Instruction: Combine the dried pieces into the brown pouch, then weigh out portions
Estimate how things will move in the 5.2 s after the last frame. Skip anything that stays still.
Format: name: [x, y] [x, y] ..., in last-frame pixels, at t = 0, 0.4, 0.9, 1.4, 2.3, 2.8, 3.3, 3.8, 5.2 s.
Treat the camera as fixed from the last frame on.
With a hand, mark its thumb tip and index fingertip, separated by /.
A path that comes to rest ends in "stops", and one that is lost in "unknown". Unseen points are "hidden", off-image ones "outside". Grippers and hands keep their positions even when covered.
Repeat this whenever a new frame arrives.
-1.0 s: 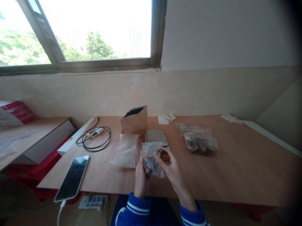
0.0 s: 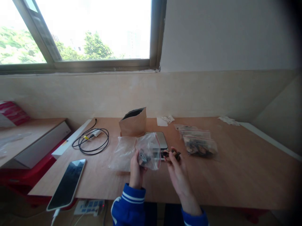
clear zip bag: [149, 151] [135, 147] [135, 147] [135, 147] hidden hidden hidden [136, 146] [141, 152]
handful of dried pieces: [173, 155] [152, 116] [131, 107] [133, 114] [136, 114] [137, 115] hidden hidden hidden
left hand: [139, 150]/[144, 151] [130, 150]/[132, 146] stops
right hand: [170, 153]/[171, 149] [147, 113]/[150, 111] [128, 109]/[128, 103] [129, 113]/[129, 113] [132, 116]/[131, 116] [130, 116]/[129, 116] [132, 109]/[132, 109] [142, 116]/[138, 115] [136, 159]/[132, 151]

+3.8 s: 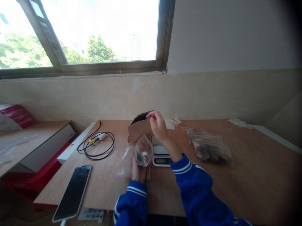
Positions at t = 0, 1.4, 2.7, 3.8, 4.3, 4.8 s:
clear zip bag: [144, 151] [149, 157] [142, 155] stops
handful of dried pieces: hidden [146, 160] [142, 114] [139, 116] [139, 117] [140, 119]
right hand: [151, 119]/[147, 119] [145, 166]/[140, 157] [144, 117]/[142, 113] [141, 116]/[137, 114] [143, 118]/[138, 115] [147, 120]/[138, 120]

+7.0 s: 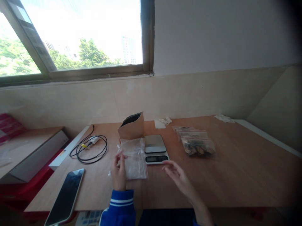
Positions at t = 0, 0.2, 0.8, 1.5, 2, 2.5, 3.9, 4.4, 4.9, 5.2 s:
clear zip bag: [199, 146] [199, 146] [197, 152] [175, 177] [165, 174] [163, 175] [162, 166] [165, 170] [163, 173] [162, 172]
left hand: [124, 156]/[123, 151] [121, 155]/[119, 151] [117, 160]/[111, 156] [135, 163]/[135, 160] [163, 170]/[162, 176] [161, 170]/[162, 176] [149, 163]/[153, 158] [154, 168]/[156, 161] [154, 169]/[156, 165] [152, 167]/[155, 162]
right hand: [168, 169]/[165, 162] [184, 157]/[188, 150] [196, 161]/[197, 160] [192, 162]/[189, 164] [178, 165]/[179, 169] [163, 170]/[157, 170] [180, 166]/[180, 162] [170, 169]/[168, 157] [165, 171]/[163, 157] [162, 173]/[163, 161]

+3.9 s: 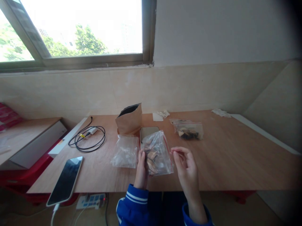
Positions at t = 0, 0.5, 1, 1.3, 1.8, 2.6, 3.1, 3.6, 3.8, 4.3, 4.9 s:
clear zip bag: [157, 154] [159, 157] [157, 160] [156, 159] [154, 159] [130, 145] [128, 148] stops
handful of dried pieces: hidden hidden hidden hidden [157, 157] [167, 152] [160, 154] [138, 109] [127, 100] [127, 107] [125, 110]
left hand: [144, 152]/[148, 147] [149, 156]/[151, 150] [149, 157]/[151, 154] [147, 155]/[150, 151] [147, 155]/[149, 152] [126, 147]/[128, 142] [124, 151]/[127, 145] stops
right hand: [173, 153]/[173, 150] [164, 156]/[162, 146] [159, 159]/[158, 146] [156, 161]/[157, 150] [152, 160]/[152, 151] [173, 149]/[165, 149] [164, 149]/[157, 149] [139, 106]/[137, 102] [122, 102]/[122, 96] [121, 110]/[120, 105] [121, 112]/[118, 108]

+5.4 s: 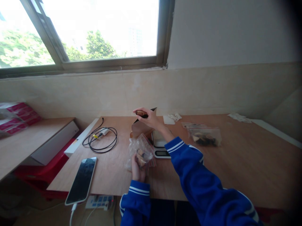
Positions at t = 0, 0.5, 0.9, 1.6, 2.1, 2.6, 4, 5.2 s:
clear zip bag: [142, 151] [142, 152] [140, 151] [139, 151] [138, 151] [138, 151] [138, 151] [149, 149]
right hand: [138, 117]/[134, 112] [140, 113]/[137, 111] [140, 114]/[137, 112] [138, 117]/[134, 114] [141, 117]/[138, 117] [148, 145]/[144, 141] [153, 118]/[149, 115] [146, 159]/[142, 148]

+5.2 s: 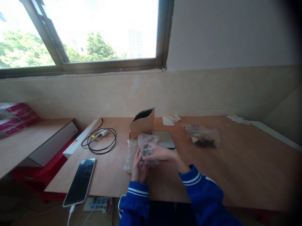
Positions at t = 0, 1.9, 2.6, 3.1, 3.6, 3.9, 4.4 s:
clear zip bag: [148, 150] [142, 151] [140, 149] [140, 150] stops
handful of dried pieces: [147, 152] [142, 156] [157, 105] [148, 113] hidden hidden hidden
left hand: [142, 155]/[140, 147] [139, 154]/[138, 148] [134, 154]/[135, 148] unknown
right hand: [145, 160]/[141, 149] [141, 153]/[141, 150] [151, 107]/[153, 107] [143, 116]/[144, 114] [140, 115]/[144, 113] [142, 111]/[146, 114] [141, 114]/[141, 115]

